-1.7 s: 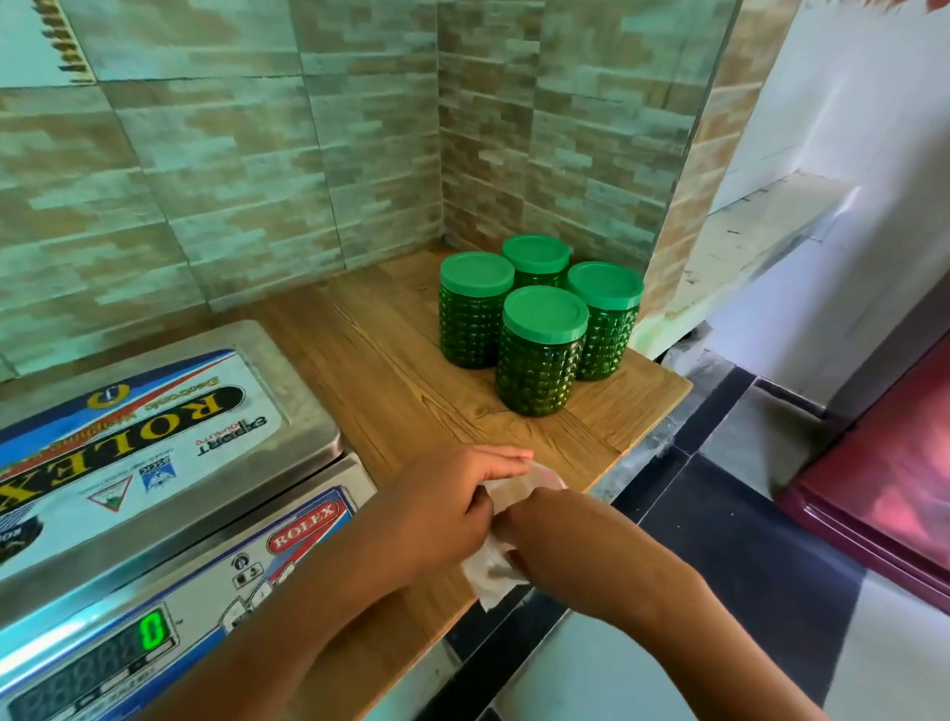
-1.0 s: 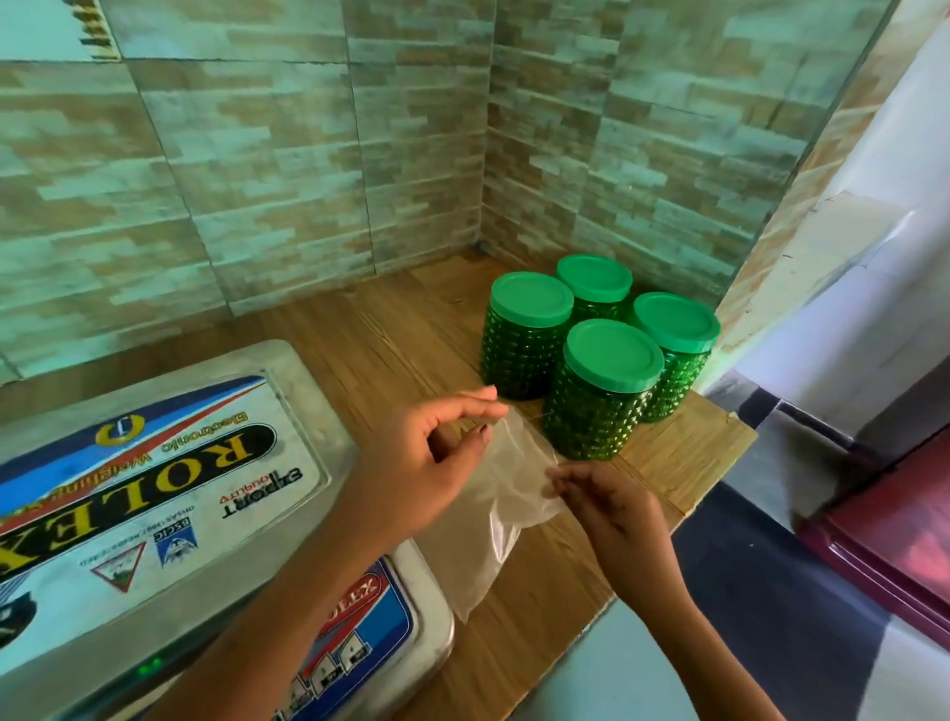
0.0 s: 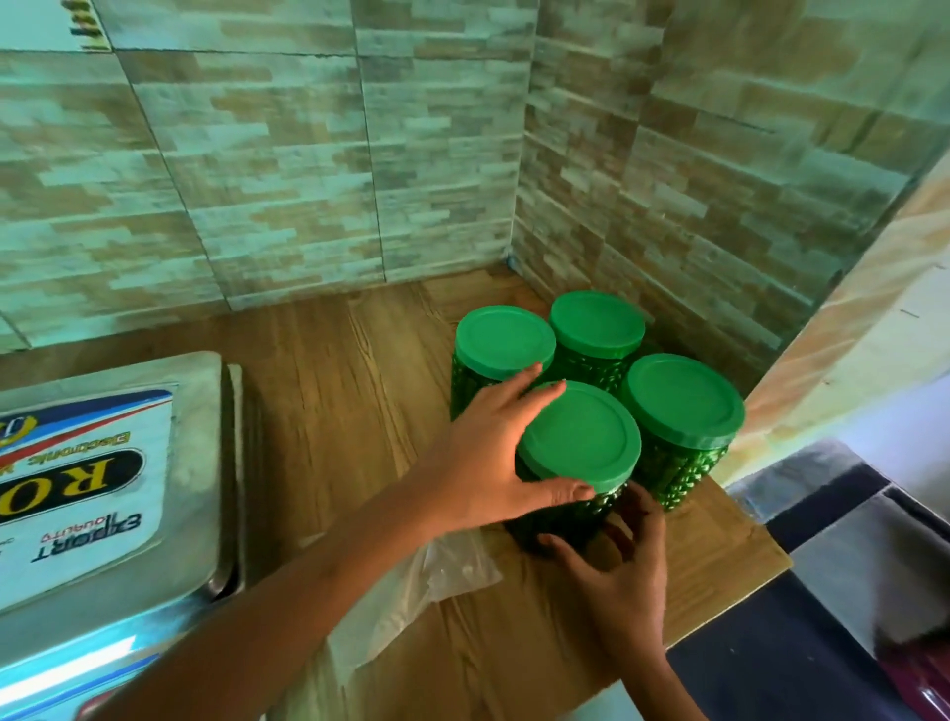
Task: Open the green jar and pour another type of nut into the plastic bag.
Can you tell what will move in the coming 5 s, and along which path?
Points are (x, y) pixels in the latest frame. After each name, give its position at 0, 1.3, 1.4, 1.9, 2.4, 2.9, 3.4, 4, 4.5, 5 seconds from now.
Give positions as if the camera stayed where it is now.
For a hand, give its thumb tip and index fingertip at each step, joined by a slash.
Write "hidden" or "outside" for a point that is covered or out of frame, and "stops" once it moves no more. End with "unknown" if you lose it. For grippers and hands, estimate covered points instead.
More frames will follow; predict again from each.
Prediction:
clear plastic zip bag: (404, 587) (404, 587) (404, 587) (404, 587) (404, 587) (404, 587) (403, 607) (429, 482) (434, 497) (449, 508)
green textured jar: (564, 498) (525, 523) (525, 517) (523, 514) (519, 486) (521, 487) (563, 469) (553, 478) (541, 451) (543, 442)
round green jar lid: (576, 434) (545, 463) (541, 465) (544, 456) (361, 340) (377, 382) (369, 383) stops
left hand: (598, 497)/(569, 375) (527, 541)/(618, 409) (504, 539)/(617, 426) (530, 524)/(603, 400) (399, 376)/(367, 307) (411, 415)/(367, 338) (450, 541)/(482, 530) (448, 504)/(413, 503) (411, 502)/(420, 435) (454, 505)/(457, 426)
right hand: (538, 543)/(616, 476) (512, 556)/(548, 434) (506, 559)/(547, 428) (504, 565)/(550, 430) (512, 567)/(556, 425) (515, 574)/(544, 435) (562, 570)/(587, 420) (583, 621)/(594, 411) (574, 549)/(571, 381) (605, 546)/(560, 369)

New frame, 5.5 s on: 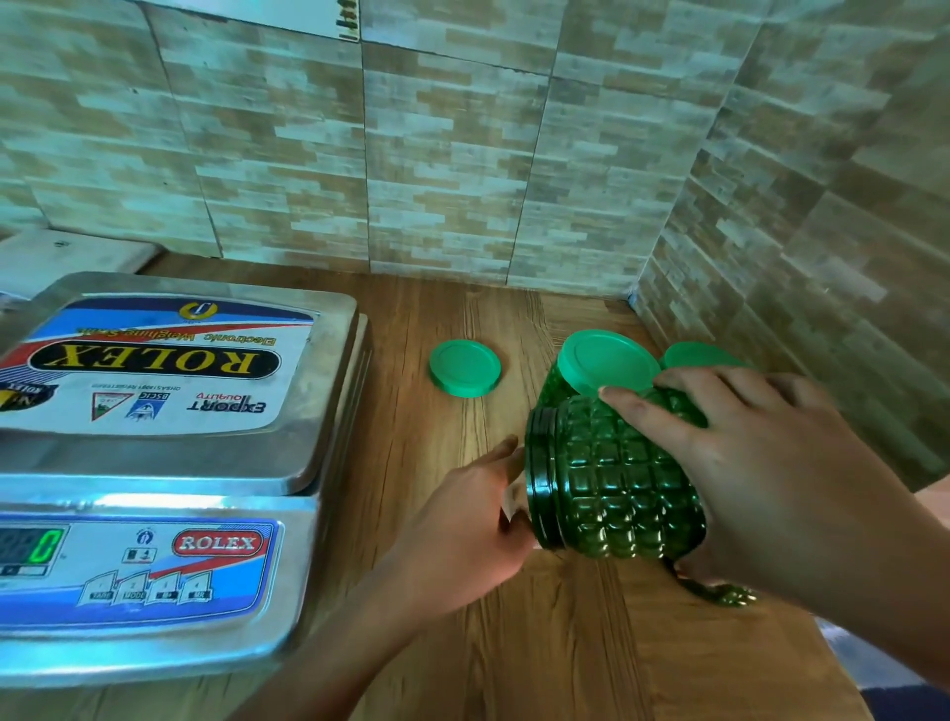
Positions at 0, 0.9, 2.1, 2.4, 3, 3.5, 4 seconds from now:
clear plastic zip bag: (515, 502) (520, 512) (516, 515) (497, 510) (486, 514) (501, 512) (403, 611)
green textured jar: (616, 476) (612, 463) (618, 458) (629, 480) (621, 524) stops
left hand: (546, 510)/(564, 455) (542, 517)/(558, 460) (513, 510)/(533, 448) (492, 498)/(500, 427) (505, 517)/(477, 454) (482, 543)/(492, 526) (368, 600)/(394, 587)
right hand: (699, 609)/(630, 393) (723, 608)/(630, 394) (659, 552)/(592, 341) (632, 601)/(652, 380) (540, 594)/(674, 510) (566, 613)/(675, 554) (468, 623)/(458, 557)

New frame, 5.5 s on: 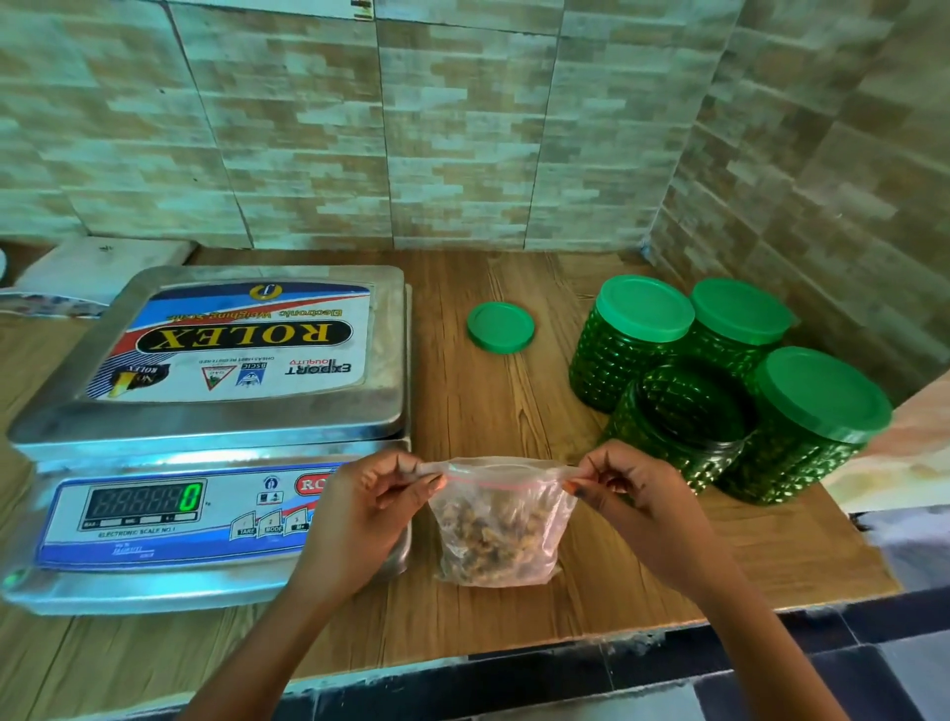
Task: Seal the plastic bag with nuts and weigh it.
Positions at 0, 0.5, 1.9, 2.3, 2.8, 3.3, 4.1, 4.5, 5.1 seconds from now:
clear plastic zip bag: (500, 523) (502, 525) (508, 540) (508, 542) (499, 532) (495, 531) stops
left hand: (440, 483)/(445, 479) (451, 485)/(456, 485) (493, 494)/(501, 494) (499, 497)/(506, 495) (469, 493)/(472, 494) (436, 500)/(444, 498) (451, 500)/(453, 482) (467, 495)/(474, 490) (488, 492)/(492, 488)
right hand: (566, 488)/(569, 488) (551, 497)/(554, 497) (516, 503)/(524, 503) (504, 497)/(503, 504) (556, 499)/(558, 501) (562, 504)/(567, 507) (546, 499)/(555, 502) (531, 493)/(536, 497) (501, 496)/(502, 497)

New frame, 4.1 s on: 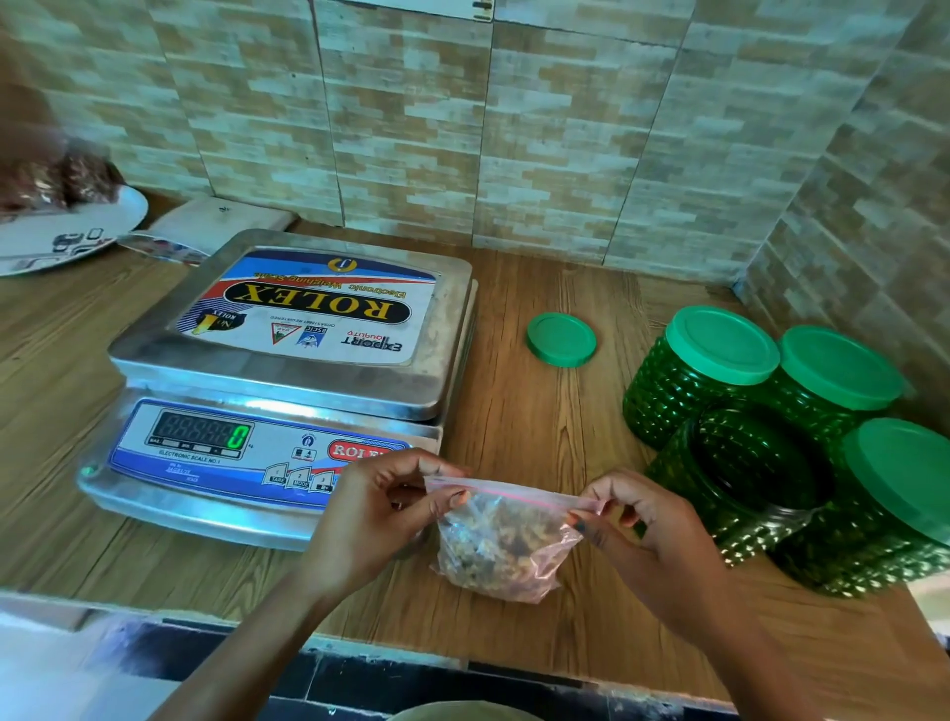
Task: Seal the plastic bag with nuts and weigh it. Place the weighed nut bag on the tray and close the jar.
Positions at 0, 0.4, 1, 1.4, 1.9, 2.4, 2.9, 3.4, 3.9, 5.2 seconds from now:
clear plastic zip bag: (503, 538) (504, 538) (499, 543) (505, 537) (504, 537) (519, 526) (473, 417) (293, 260) (303, 283) (306, 289)
left hand: (467, 497)/(473, 479) (485, 496)/(492, 491) (506, 497)/(510, 494) (486, 483)/(476, 486) (447, 502)/(451, 475) (468, 503)/(463, 446) (443, 499)/(439, 405) (266, 302)/(278, 262) (265, 307)/(269, 250) (59, 431)/(51, 384)
right hand: (565, 519)/(574, 525) (550, 510)/(556, 515) (518, 505)/(519, 506) (550, 506)/(552, 517) (558, 550)/(571, 488) (507, 584)/(533, 511) (474, 480)/(484, 421) (260, 311)/(360, 218) (292, 290)/(324, 248) (465, 501)/(490, 472)

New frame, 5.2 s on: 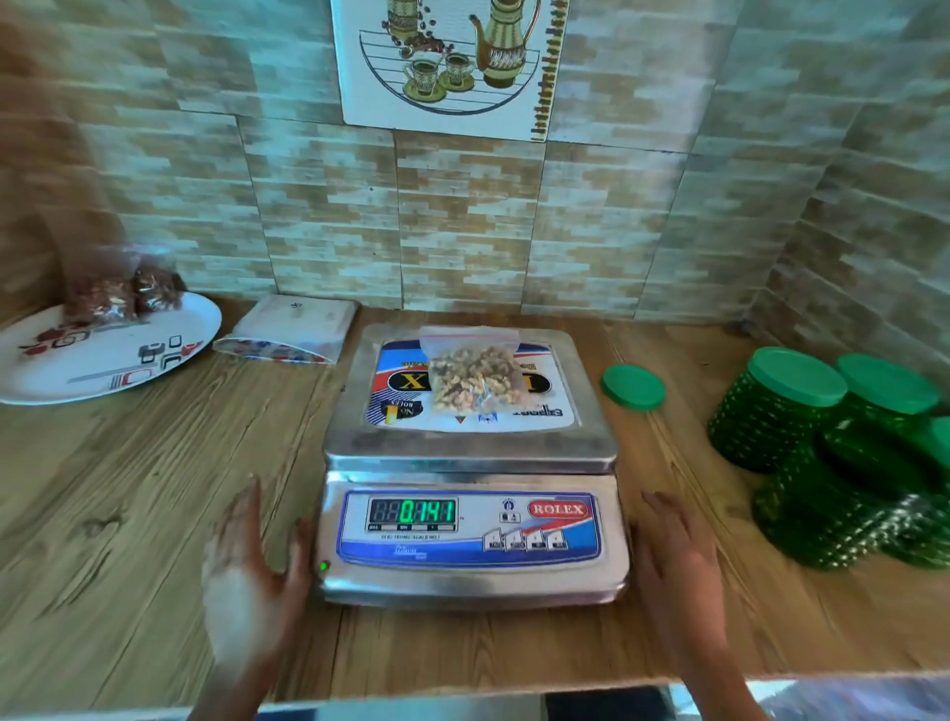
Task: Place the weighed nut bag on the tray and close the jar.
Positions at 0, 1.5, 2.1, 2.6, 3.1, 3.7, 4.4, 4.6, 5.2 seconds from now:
clear plastic zip bag: (473, 373) (473, 373) (473, 373) (473, 373) (480, 371) (388, 350) (118, 310) (111, 296) (163, 281)
left hand: (298, 531)/(259, 490) (294, 566)/(269, 535) (293, 576)/(274, 545) (345, 360)/(351, 341) (419, 312)/(443, 328) (355, 358)/(306, 288) (85, 363)/(59, 326) (82, 346)/(70, 305) (160, 330)/(145, 291)
right hand: (639, 538)/(647, 509) (629, 563)/(635, 538) (631, 569)/(638, 547) (566, 371)/(562, 348) (498, 360)/(521, 330) (398, 401)/(408, 369) (126, 345)/(133, 321) (119, 318)/(126, 298) (175, 301)/(184, 289)

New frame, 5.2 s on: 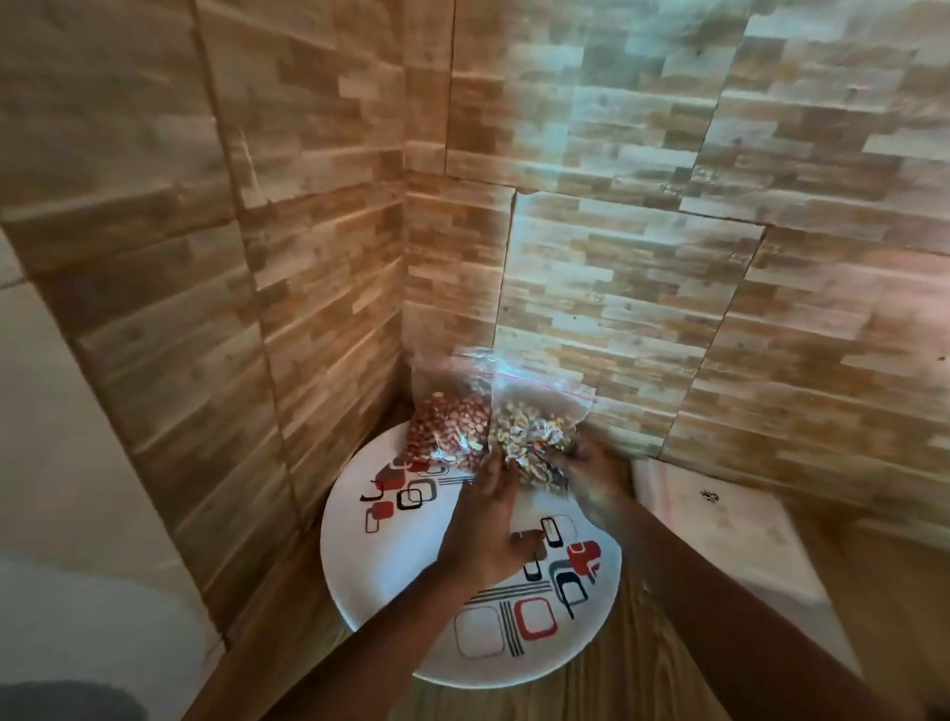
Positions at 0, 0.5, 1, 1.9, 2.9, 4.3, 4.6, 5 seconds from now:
left hand: (561, 532)/(524, 448) (550, 525)/(525, 450) (577, 558)/(567, 487) outside unknown
right hand: (538, 455)/(542, 433) (537, 454)/(551, 436) (578, 529)/(579, 471) outside unknown

